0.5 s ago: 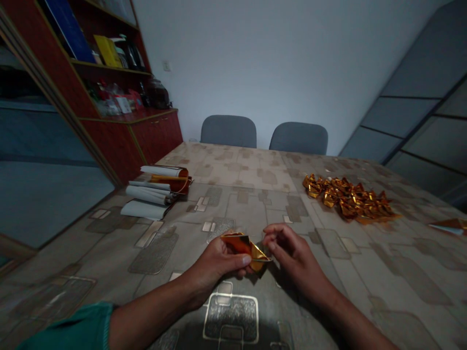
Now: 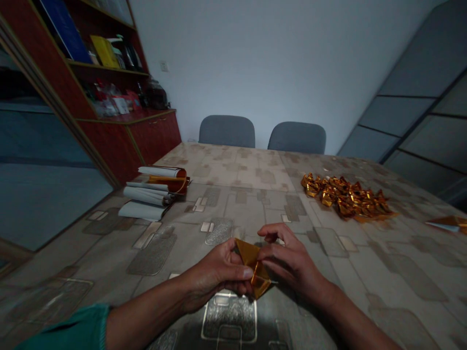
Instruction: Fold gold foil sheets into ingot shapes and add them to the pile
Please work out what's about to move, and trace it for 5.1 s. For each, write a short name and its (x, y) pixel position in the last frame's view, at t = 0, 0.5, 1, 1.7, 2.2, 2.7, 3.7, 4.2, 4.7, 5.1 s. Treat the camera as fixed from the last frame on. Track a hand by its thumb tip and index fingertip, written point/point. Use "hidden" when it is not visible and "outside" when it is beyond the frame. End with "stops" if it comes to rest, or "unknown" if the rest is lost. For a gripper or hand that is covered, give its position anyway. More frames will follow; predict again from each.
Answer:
folded gold foil ingot: (255, 266) (254, 258) (251, 249) (253, 260) (249, 253) (252, 261) (249, 253) (247, 249) stops
left hand: (258, 273)/(249, 256) (250, 260)/(259, 260) (251, 250)/(251, 255) (254, 257)/(254, 265) (255, 258)/(256, 261) (253, 254)/(253, 259) (254, 257)/(256, 259) (253, 256)/(255, 259) (254, 259)/(257, 260) (254, 260)/(256, 262)
right hand: (261, 258)/(259, 263) (262, 249)/(262, 256) (269, 245)/(258, 240) (261, 283)/(248, 275) (256, 258)/(261, 266) (261, 269)/(252, 267) (259, 256)/(267, 266) (254, 258)/(261, 268) (257, 253)/(264, 264) (251, 258)/(261, 266)

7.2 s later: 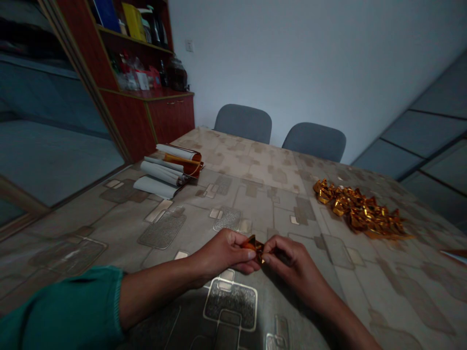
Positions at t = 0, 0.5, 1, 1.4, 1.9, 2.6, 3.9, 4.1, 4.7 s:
folded gold foil ingot: (255, 247) (256, 239) (260, 234) (260, 233) (259, 233) (258, 233) (259, 234) stops
left hand: (265, 256)/(261, 259) (263, 245)/(252, 240) (262, 241)/(256, 241) (263, 242)/(258, 241) (262, 243)/(258, 241) (263, 243)/(259, 243) (259, 236)/(259, 237) (260, 236)/(260, 239) (262, 241)/(260, 242)
right hand: (264, 255)/(267, 264) (266, 248)/(270, 255) (268, 244)/(269, 252) (269, 244)/(269, 253) (265, 246)/(264, 253) (264, 247)/(263, 254) (267, 248)/(267, 244) (267, 251)/(268, 249) (263, 254)/(267, 256)

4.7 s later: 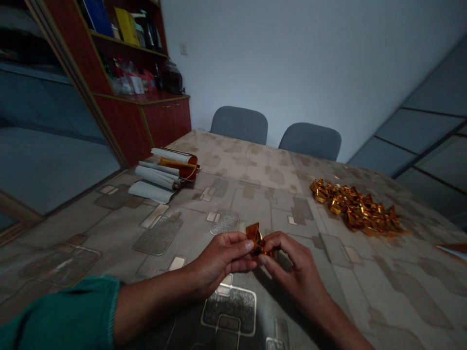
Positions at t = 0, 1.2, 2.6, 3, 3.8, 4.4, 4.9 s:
folded gold foil ingot: (256, 239) (262, 248) (257, 255) (258, 251) (257, 250) (259, 253) (255, 255)
left hand: (259, 243)/(258, 244) (262, 254)/(259, 254) (265, 259)/(257, 267) (264, 257)/(256, 266) (263, 255)/(256, 261) (264, 259)/(259, 266) (266, 263)/(258, 271)
right hand: (261, 256)/(264, 258) (267, 256)/(269, 254) (266, 257)/(264, 263) (264, 257)/(264, 254) (261, 259)/(273, 272) (268, 260)/(268, 259) (264, 261)/(266, 271)

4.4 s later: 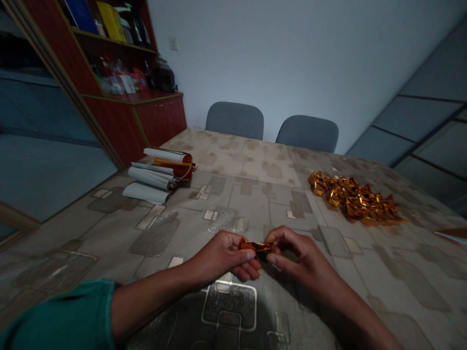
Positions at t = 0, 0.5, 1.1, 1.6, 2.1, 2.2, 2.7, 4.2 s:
folded gold foil ingot: (258, 249) (254, 251) (255, 232) (257, 231) (256, 234) (258, 242) (261, 264) (261, 273)
left hand: (262, 255)/(258, 262) (264, 259)/(258, 267) (259, 241)/(251, 239) (256, 237)/(251, 239) (256, 237)/(254, 245) (255, 238)/(255, 243) (259, 254)/(251, 263) (257, 262)/(247, 268)
right hand: (267, 255)/(267, 254) (263, 257)/(265, 266) (267, 241)/(267, 247) (262, 242)/(264, 251) (262, 247)/(261, 251) (274, 237)/(267, 241) (268, 247)/(262, 271) (266, 252)/(263, 275)

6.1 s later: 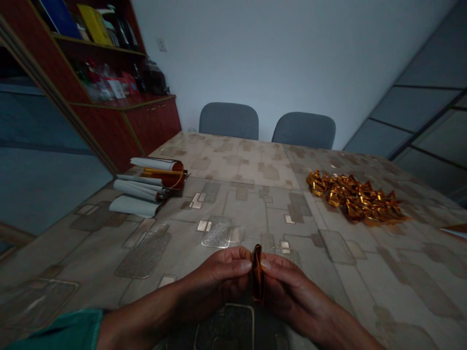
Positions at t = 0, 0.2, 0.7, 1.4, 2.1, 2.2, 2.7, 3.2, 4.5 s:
left hand: (252, 264)/(257, 267) (252, 261)/(253, 260) (251, 264)/(250, 265) (254, 265)/(247, 263) stops

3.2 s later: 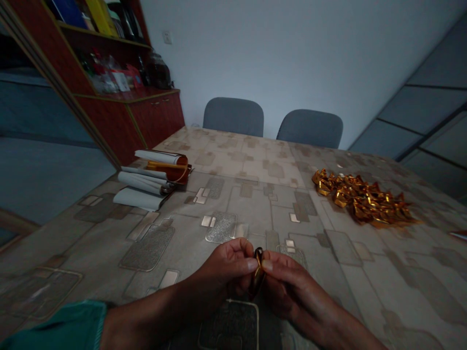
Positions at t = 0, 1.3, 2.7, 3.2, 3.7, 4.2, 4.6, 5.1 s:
left hand: (259, 261)/(251, 261) (258, 258)/(249, 258) (257, 258)/(257, 250) (259, 262)/(257, 255) (258, 264)/(264, 246) (257, 261)/(266, 246) (259, 263)/(265, 248) (265, 270)/(265, 255)
right hand: (262, 261)/(265, 276) (264, 259)/(270, 278) (265, 257)/(274, 278) (265, 258)/(276, 287) (263, 259)/(259, 279) (264, 260)/(256, 271) (263, 258)/(269, 281) (264, 259)/(277, 294)

